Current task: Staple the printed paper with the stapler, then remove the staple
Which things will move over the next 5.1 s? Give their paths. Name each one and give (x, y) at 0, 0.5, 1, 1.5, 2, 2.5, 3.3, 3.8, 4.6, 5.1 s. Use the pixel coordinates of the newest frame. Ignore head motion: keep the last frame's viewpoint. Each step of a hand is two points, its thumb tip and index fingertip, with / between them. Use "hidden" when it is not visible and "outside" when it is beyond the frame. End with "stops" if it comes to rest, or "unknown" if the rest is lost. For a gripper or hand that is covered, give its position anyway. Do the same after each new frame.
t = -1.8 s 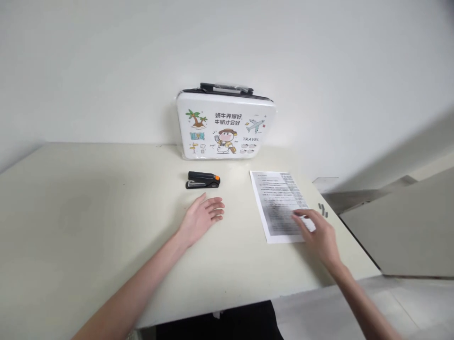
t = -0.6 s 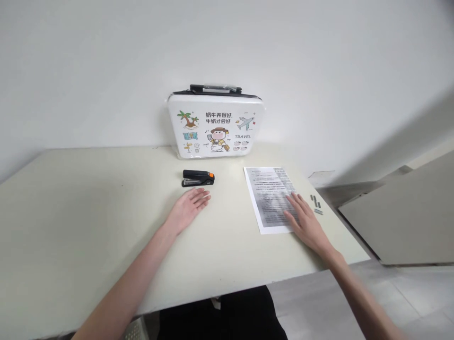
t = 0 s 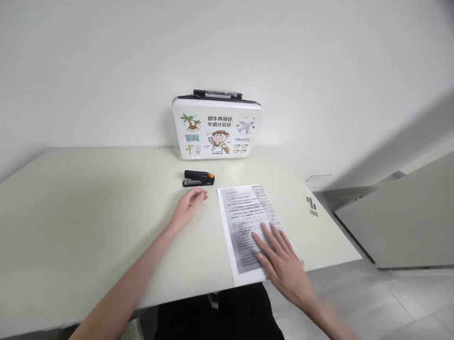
printed paper: (254, 231) (209, 249) (201, 248) (184, 245) (178, 231) (179, 225) stops
black and orange stapler: (199, 178) (199, 178) (199, 182) (230, 185) (255, 207) stops
left hand: (206, 195)/(206, 195) (178, 224)/(175, 212) (172, 232)/(170, 213) (167, 229)/(170, 219) (168, 216)/(166, 208) (171, 211)/(172, 203) (244, 209)/(242, 206) (209, 193)/(210, 187) (195, 177)/(190, 179) (191, 176)/(186, 179)
right hand: (258, 256)/(253, 233) (212, 284)/(207, 252) (204, 190)/(202, 173) (235, 186)/(233, 181) (263, 207)/(259, 200) (266, 206)/(261, 201) (273, 195)/(267, 196) (271, 196)/(265, 199) stops

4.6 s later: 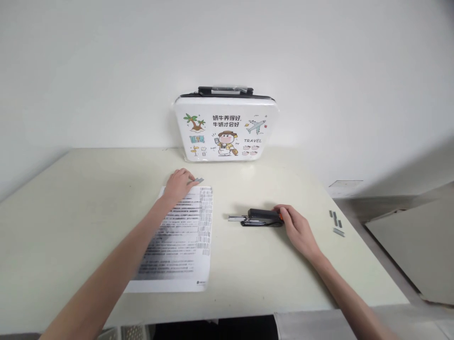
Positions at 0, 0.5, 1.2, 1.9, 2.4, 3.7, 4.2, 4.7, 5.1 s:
silver staple strip: (194, 180) (191, 179) (219, 200) (225, 207) (224, 205) (236, 216) (235, 217) hidden hidden
left hand: (198, 180)/(194, 182) (194, 179)/(189, 182) (218, 204)/(215, 198) (225, 201)/(224, 216) (230, 208)/(226, 214) (237, 220)/(242, 216) (235, 220)/(237, 216) (245, 235)/(242, 231) (255, 232)/(248, 225)

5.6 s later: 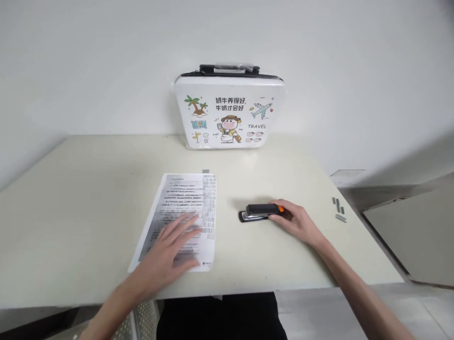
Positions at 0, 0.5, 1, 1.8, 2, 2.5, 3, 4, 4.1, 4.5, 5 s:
printed paper: (180, 219) (185, 245) (204, 231) (206, 231) (207, 229) (208, 229) (208, 228) (210, 230) (209, 230) (208, 231) (191, 236)
black and orange stapler: (262, 212) (257, 235) (260, 237) (253, 239) stops
left hand: (201, 257)/(206, 231) (185, 287)/(218, 272) (219, 275)/(241, 259) (239, 265)/(236, 231) (240, 265)/(238, 232) (239, 264)/(237, 233) (240, 262)/(237, 233) (238, 260)/(235, 230) (238, 260)/(234, 229) (237, 260)/(234, 230) (219, 264)/(223, 234)
right hand: (271, 215)/(269, 208) (268, 239)/(263, 229) (268, 242)/(263, 231) (239, 222)/(233, 213) (238, 223)/(233, 214) (239, 221)/(234, 213) (239, 220)/(234, 215) (236, 223)/(231, 210) (235, 224)/(230, 209) (236, 221)/(231, 206) (254, 229)/(245, 223)

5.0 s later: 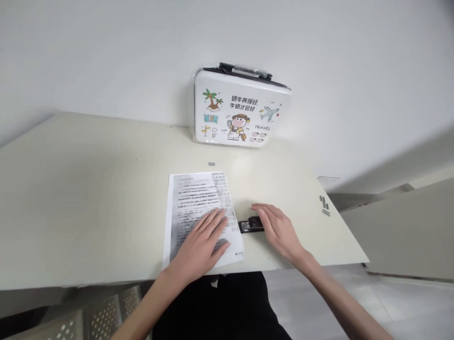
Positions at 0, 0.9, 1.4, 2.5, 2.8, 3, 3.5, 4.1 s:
black and orange stapler: (258, 224) (262, 221) (261, 220) (263, 215) (263, 215) (263, 214) (261, 207) (262, 205)
left hand: (229, 244)/(232, 218) (222, 242)/(229, 218) (214, 236)/(221, 211) (181, 217)/(179, 192) (178, 210)/(176, 188) (178, 202)/(177, 182) (173, 213)/(175, 193) (178, 223)/(183, 199)
right hand: (262, 213)/(251, 209) (278, 228)/(276, 217) (277, 226)/(275, 216) (277, 224)/(278, 214) (276, 223)/(277, 214) (275, 224)/(277, 214) (274, 214)/(275, 206) (274, 213)/(274, 206)

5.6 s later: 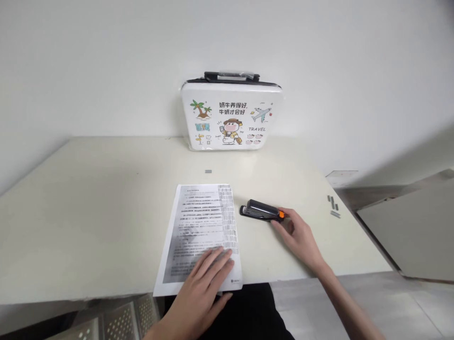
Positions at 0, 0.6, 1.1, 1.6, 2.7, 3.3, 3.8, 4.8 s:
printed paper: (201, 235) (202, 238) (202, 237) (201, 237) (201, 233) (207, 232) (211, 232) (277, 204)
black and orange stapler: (262, 211) (262, 210) (262, 210) (262, 210) (262, 213) (266, 230) (268, 233) (303, 232)
left hand: (226, 287)/(236, 263) (210, 286)/(231, 269) (197, 283)/(222, 258) (197, 281)/(216, 256) (192, 275)/(221, 253) (199, 274)/(233, 256) (221, 286)/(227, 250) (268, 230)/(269, 206)
right hand: (275, 220)/(276, 211) (275, 221)/(276, 211) (275, 220)/(276, 211) (274, 221)/(276, 212) (271, 221)/(270, 214) (278, 234)/(273, 228) (280, 238)/(275, 229) (315, 243)/(313, 235)

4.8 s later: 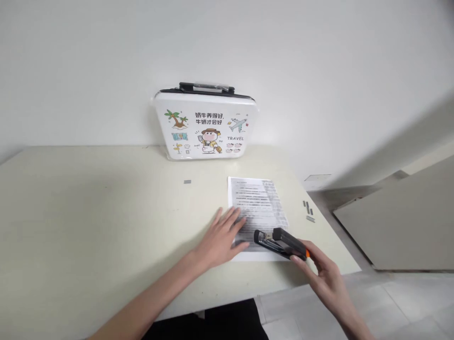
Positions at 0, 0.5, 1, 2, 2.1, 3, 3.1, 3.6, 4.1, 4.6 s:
printed paper: (257, 216) (273, 214) stops
black and orange stapler: (282, 245) (238, 218) (199, 204) (198, 205) (199, 205) (198, 209) (198, 208) (203, 200) (207, 196) (211, 180)
left hand: (248, 245)/(249, 220) (197, 196)/(202, 195) (166, 192)/(170, 194) (152, 188)/(157, 188) (154, 189)/(159, 189) (169, 197)/(178, 196) (169, 198)/(178, 197) (165, 195)/(169, 195) (180, 206)/(184, 192) (165, 199)/(168, 194)
right hand: (293, 257)/(291, 247) (249, 225)/(248, 218) (206, 208)/(206, 202) (214, 201)/(209, 202) (209, 207)/(207, 201) (217, 214)/(200, 210) (217, 213)/(201, 210) (223, 206)/(211, 199) (221, 203)/(216, 195) (212, 186)/(220, 180)

